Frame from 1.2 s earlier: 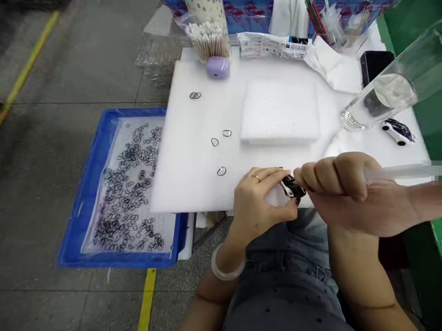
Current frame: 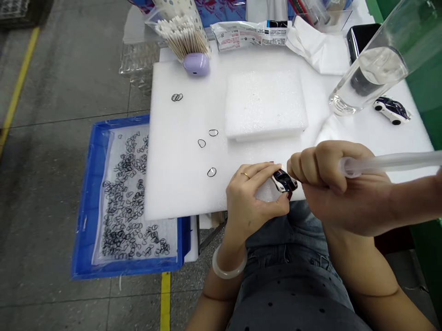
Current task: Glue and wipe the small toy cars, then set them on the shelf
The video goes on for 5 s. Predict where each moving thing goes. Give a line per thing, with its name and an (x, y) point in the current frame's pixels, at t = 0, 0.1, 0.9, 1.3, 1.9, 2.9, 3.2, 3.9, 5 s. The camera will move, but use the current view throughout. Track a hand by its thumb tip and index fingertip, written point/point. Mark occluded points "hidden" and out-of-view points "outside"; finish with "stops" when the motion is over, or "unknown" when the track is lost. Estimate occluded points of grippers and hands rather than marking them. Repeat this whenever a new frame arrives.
black and white toy car: (284, 181) (284, 181) (279, 171) stops
clear glue syringe: (349, 166) (342, 174) (291, 75) stops
white wiping tissue: (330, 130) (330, 130) (336, 159) (335, 163) (357, 163) (283, 182) (291, 183) (321, 193) (296, 171)
small black-rimmed clear window piece: (211, 172) (211, 172) (211, 171) hidden hidden (272, 188) (277, 193) (280, 194) (280, 171)
left hand: (281, 190)/(283, 170) (281, 191)/(283, 170) (213, 172)/(211, 161) (212, 171)/(212, 172) (226, 174)/(221, 169) (281, 187)/(276, 180) (283, 191)/(276, 184) (287, 193)/(280, 185) (274, 180)/(278, 169)
right hand: (316, 152)/(352, 196) (305, 148)/(343, 192) (363, 112)/(352, 119) (359, 111)/(349, 123) (408, 112)/(387, 140) (297, 189)/(284, 188) (300, 191)/(293, 190) (327, 198)/(318, 203) (288, 174)/(289, 174)

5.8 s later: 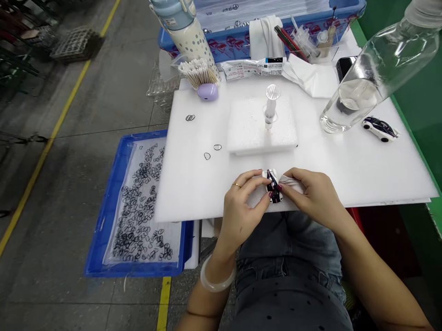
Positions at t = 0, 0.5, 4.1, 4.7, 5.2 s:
black and white toy car: (274, 186) (273, 188) hidden outside outside
black and white toy car: hidden hidden (432, 109) (270, 191) (274, 192)
clear glue syringe: (271, 104) (271, 104) (271, 104) (271, 104) (308, 140)
white wiping tissue: (289, 182) (299, 180) (334, 178) stops
left hand: (268, 192)/(271, 183) (270, 197)/(278, 181) (268, 178)/(271, 177) (265, 206)/(272, 188) (278, 201)/(284, 185)
right hand: (280, 184)/(282, 186) (291, 183)/(288, 185) outside (276, 144)/(277, 122) (297, 146)/(294, 148)

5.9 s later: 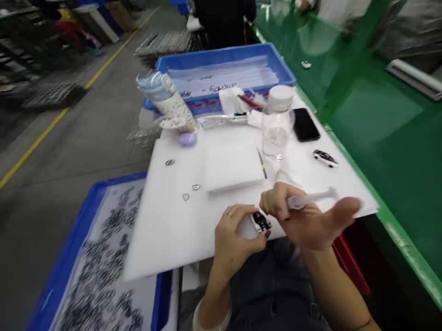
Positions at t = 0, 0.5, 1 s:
clear glue syringe: (298, 201) (284, 207) (285, 209)
right hand: (343, 201)/(288, 224) (310, 188)/(288, 221) (322, 191)/(288, 223)

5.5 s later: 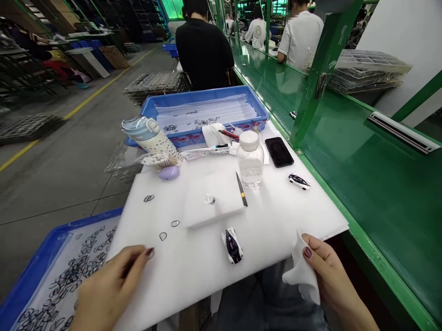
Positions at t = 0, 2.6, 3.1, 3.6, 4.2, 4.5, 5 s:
white wiping tissue: (302, 270) (249, 142) (328, 144) (316, 149) (290, 152) (245, 250) (254, 245)
clear plastic bottle with white cap: (251, 160) (250, 164) (340, 111) (298, 134) (254, 155) stops
small black-rimmed clear window piece: hidden (176, 261) (188, 263) (186, 264) (200, 267) (209, 270) (213, 272)
right hand: (301, 246)/(297, 260) (242, 149)/(242, 136) (342, 111)/(331, 115) (345, 101)/(327, 109) (313, 122)/(296, 150) (241, 260)/(236, 264) (251, 254)/(239, 256)

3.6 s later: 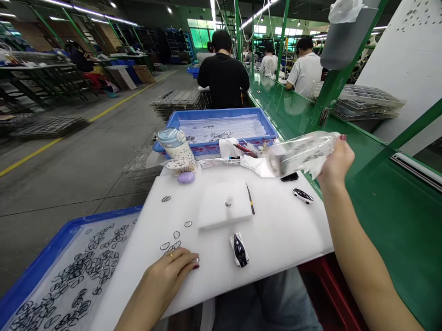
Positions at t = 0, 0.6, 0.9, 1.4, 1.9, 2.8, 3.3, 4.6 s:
black and white toy car: hidden hidden (293, 171) (293, 171) (293, 171) (293, 171) (293, 171) (331, 170)
white wiping tissue: (318, 167) (296, 169) (249, 253) (258, 248) (252, 249) (252, 247) (263, 237) (286, 223)
clear plastic bottle with white cap: (303, 154) (264, 169) stops
small black-rimmed clear window piece: (196, 263) (212, 264) (221, 265) (225, 268) hidden hidden hidden hidden
left hand: (197, 260)/(198, 259) (219, 268)/(221, 264) (219, 263)/(227, 259) (222, 268)/(230, 263) (239, 257)/(239, 250) (238, 265)/(240, 234) (243, 263)/(242, 239) (229, 251)/(232, 241)
right hand: (341, 132)/(328, 136) (315, 147)/(302, 167) (249, 259)/(245, 262) (259, 254)/(250, 254) (247, 249)/(245, 249) (253, 250)/(248, 247) (260, 240)/(253, 233) (327, 166)/(332, 166)

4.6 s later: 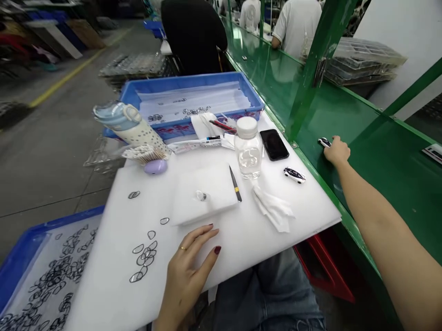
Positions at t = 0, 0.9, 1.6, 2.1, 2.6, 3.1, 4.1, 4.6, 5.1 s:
black and white toy car: (325, 143) (227, 258) (227, 256) (227, 260) (223, 254) (223, 251) (221, 251) (222, 250) (227, 253)
black and white toy car: (294, 175) (294, 175) (318, 155) (321, 175) stops
clear glue syringe: (201, 195) (201, 195) (201, 195) (201, 195) (208, 192) (248, 232) (246, 235) (249, 235) (281, 197)
left hand: (214, 245)/(218, 232) (229, 272)/(225, 245) (229, 265)/(228, 243) (229, 264)/(226, 244) (227, 257)/(225, 239) (230, 257)/(224, 239) (229, 255)/(222, 242) (229, 254)/(223, 241) (232, 262)/(224, 243)
right hand: (320, 139)/(326, 139) (211, 205)/(213, 180) (316, 156)/(319, 149) (210, 193)/(204, 190) (194, 210)/(195, 216) (239, 224)/(248, 255) (256, 225)/(242, 255) (255, 227)/(244, 255) (207, 187)/(206, 216)

